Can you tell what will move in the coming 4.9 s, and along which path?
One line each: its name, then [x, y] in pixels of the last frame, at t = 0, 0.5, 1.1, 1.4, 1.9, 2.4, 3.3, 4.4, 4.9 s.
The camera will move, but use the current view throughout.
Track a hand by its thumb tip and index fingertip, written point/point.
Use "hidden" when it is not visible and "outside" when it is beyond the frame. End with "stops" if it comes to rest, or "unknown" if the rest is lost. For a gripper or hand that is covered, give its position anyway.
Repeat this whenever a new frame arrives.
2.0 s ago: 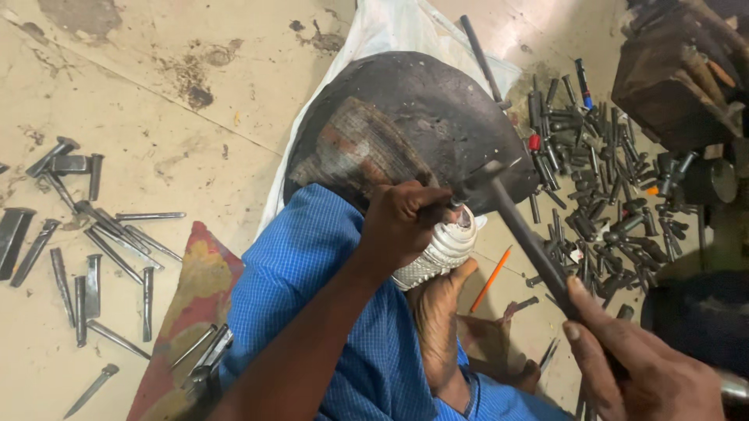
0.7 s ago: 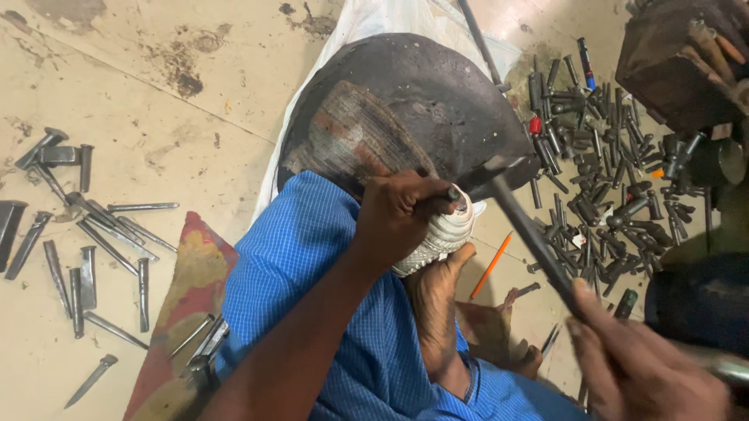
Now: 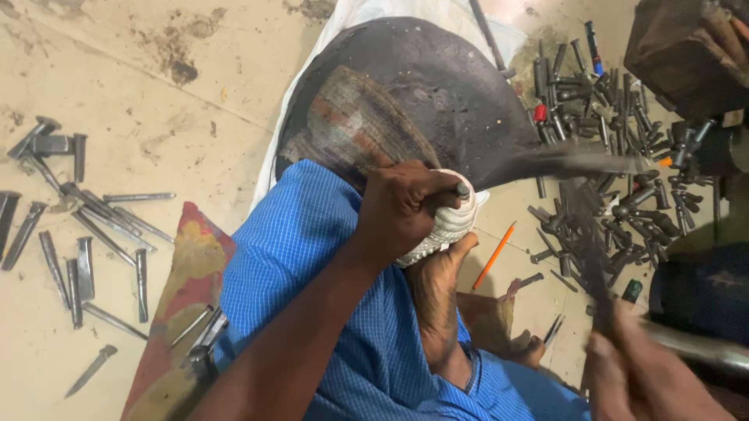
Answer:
black-handled chasing hammer: [589, 246] [534, 262] [554, 274] [598, 273] [607, 250] [577, 244] [485, 258] stops
small steel chasing punch: [460, 194] [465, 197] [471, 205] [466, 186] [454, 185] [446, 192] [430, 190] [438, 190] [445, 191]
left hand: [456, 198]/[461, 182] [459, 203]/[466, 189] [454, 215]/[469, 200] [446, 197]/[457, 183] [453, 190]/[452, 178] [443, 197]/[446, 183] [435, 197]/[435, 182] [439, 195]/[434, 180] [442, 192]/[441, 182]
right hand: [605, 348]/[608, 312] [580, 346]/[588, 315] [569, 350]/[574, 323] [575, 361]/[600, 331] [588, 349]/[617, 315] [557, 338]/[571, 298] [516, 327]/[524, 320] [515, 327]/[528, 301] [512, 335]/[526, 305]

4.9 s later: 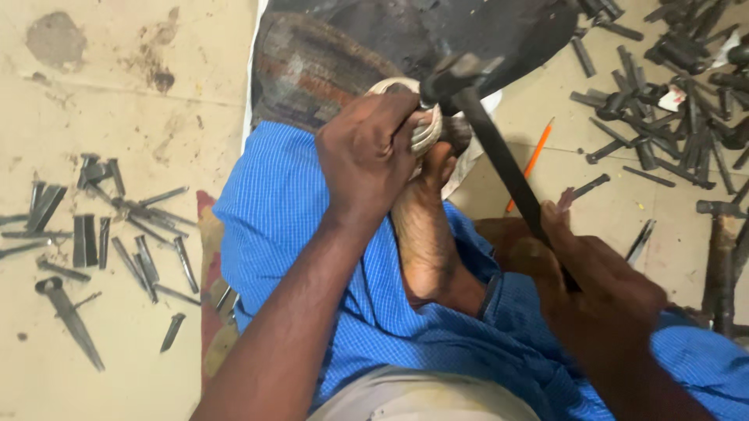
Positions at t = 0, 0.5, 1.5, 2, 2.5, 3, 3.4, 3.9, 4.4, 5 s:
black-handled chasing hammer: [506, 166] [588, 203] [556, 167] [504, 75] [474, 76] [497, 63] [463, 63] [582, 135] [628, 101] [602, 75]
small steel chasing punch: [423, 105] [275, 89] [384, 84] [390, 98] [364, 114] [404, 84] [369, 107] [374, 71] [439, 61] [448, 57]
embossed silver vessel: [419, 131] [419, 131] [406, 146] [427, 141] [414, 146] [431, 135] [402, 136] stops
left hand: [419, 107]/[414, 96] [297, 82]/[296, 82] [386, 71]/[398, 76] [393, 82]/[401, 83] [366, 105]/[375, 100] [402, 82]/[408, 76] [370, 97]/[371, 91] [386, 87]/[388, 63] [434, 68]/[442, 59] [434, 64]/[452, 59]
right hand: [555, 252]/[567, 214] [554, 267]/[553, 261] [515, 232]/[534, 221] [454, 147]/[479, 121] [449, 157]/[470, 119] [469, 132]/[480, 100] [449, 126]/[452, 92] [596, 206]/[597, 186] [678, 207]/[693, 156] [660, 172]/[673, 102]

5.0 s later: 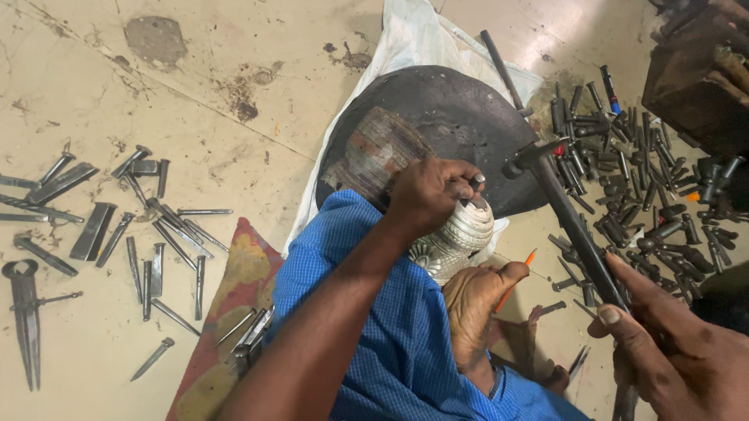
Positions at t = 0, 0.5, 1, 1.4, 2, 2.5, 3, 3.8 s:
black-handled chasing hammer: [578, 234] [623, 211] [666, 209] [662, 221] [583, 252] [571, 227] [613, 209] [588, 228]
small steel chasing punch: [477, 182] [479, 184] [476, 186] [474, 189] [457, 188] [446, 184] [446, 186] [448, 189]
left hand: [466, 184]/[478, 184] [470, 184]/[482, 183] [467, 189]/[477, 185] [468, 190]/[474, 185] [451, 188]/[459, 184] [439, 188]/[450, 187] [439, 192]/[445, 182] [444, 194]/[446, 182]
right hand: [610, 314]/[618, 268] [646, 306]/[641, 269] [648, 306]/[654, 272] [608, 319]/[612, 277] [594, 334]/[613, 286] [604, 319]/[617, 272] [583, 315]/[591, 276] [586, 313]/[593, 281]

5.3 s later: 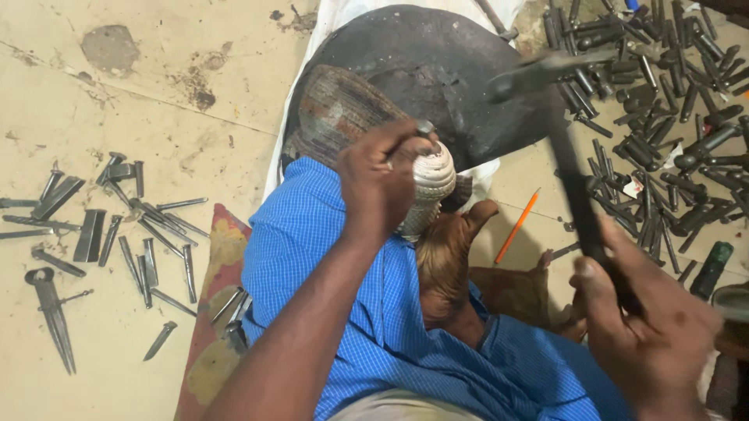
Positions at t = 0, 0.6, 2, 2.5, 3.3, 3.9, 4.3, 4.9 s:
black-handled chasing hammer: [573, 181] [578, 176] [533, 163] [613, 111] [641, 123] [621, 149] [532, 201] [518, 201]
small steel chasing punch: [424, 132] [434, 122] [456, 129] [459, 128] [450, 136] [444, 141] [442, 142] [436, 151]
left hand: [418, 136]/[418, 128] [430, 132]/[440, 125] [450, 140]/[460, 140] [450, 139]/[462, 135] [442, 141]/[452, 135] [439, 142]/[446, 137] [435, 147]/[444, 144] [434, 150]/[441, 141]
right hand: [582, 270]/[600, 225] [609, 261]/[625, 213] [622, 239]/[632, 174] [645, 228]/[647, 194] [608, 248]/[617, 193] [602, 268]/[611, 218] [581, 279]/[583, 229] [579, 276]/[589, 226]

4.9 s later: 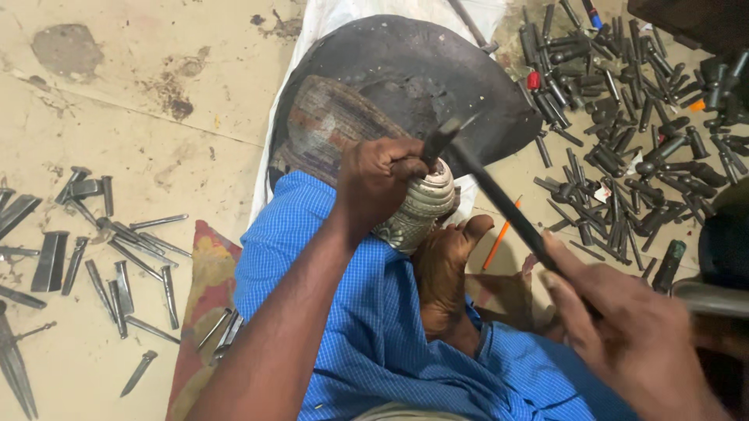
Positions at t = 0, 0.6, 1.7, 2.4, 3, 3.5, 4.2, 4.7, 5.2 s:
black-handled chasing hammer: [509, 210] [511, 208] [524, 247] [541, 210] [547, 221] [509, 219] [519, 221] [517, 217] [500, 224]
small steel chasing punch: [426, 161] [428, 161] [402, 157] [404, 164] [408, 167] [413, 166] [410, 164] stops
left hand: [425, 161]/[431, 152] [423, 162]/[426, 151] [396, 165]/[401, 149] [398, 169]/[401, 155] [403, 170]/[408, 158] [410, 172]/[413, 157] [406, 172]/[407, 156] [402, 172]/[406, 154] [392, 171]/[403, 153]
right hand: [568, 282]/[576, 234] [571, 284]/[580, 243] [530, 325]/[539, 282] [553, 298]/[550, 257] [557, 304]/[563, 267] [527, 290]/[536, 249] [521, 288]/[528, 253] [515, 285]/[526, 248] [499, 286]/[510, 247]

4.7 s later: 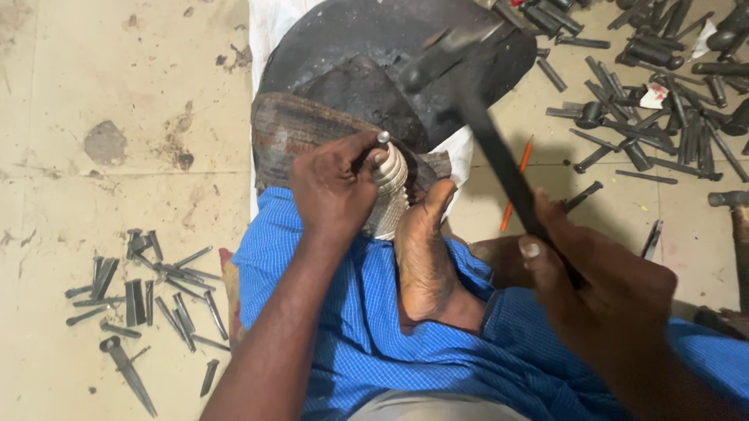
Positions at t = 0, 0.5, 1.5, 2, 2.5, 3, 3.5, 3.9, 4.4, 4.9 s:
black-handled chasing hammer: [506, 167] [494, 179] [502, 230] [516, 198] [435, 142] [457, 110] [449, 106] [504, 106] [637, 88] [558, 104]
small steel chasing punch: [383, 140] [383, 139] [388, 129] [396, 142] [361, 119] [361, 143] [358, 145] [334, 132] [413, 115] [409, 114]
embossed silver vessel: [387, 189] [387, 189] [387, 189] [387, 189] [369, 189] [381, 181] [373, 177] [355, 185] stops
left hand: [379, 153]/[376, 134] [369, 155]/[374, 134] [382, 143]/[379, 130] [384, 151]/[388, 139] [365, 106]/[377, 117] [357, 134]/[371, 130] [353, 139]/[340, 135] [346, 139]/[344, 130] [416, 122]/[417, 113] [407, 116]/[414, 108]
right hand: [521, 245]/[524, 200] [509, 248]/[512, 202] [510, 305]/[520, 271] [537, 285]/[547, 237] [411, 196]/[429, 178] [447, 183]/[440, 141] [447, 171]/[434, 134] [484, 164]/[486, 132] [653, 189]/[668, 146] [613, 200]/[633, 126]

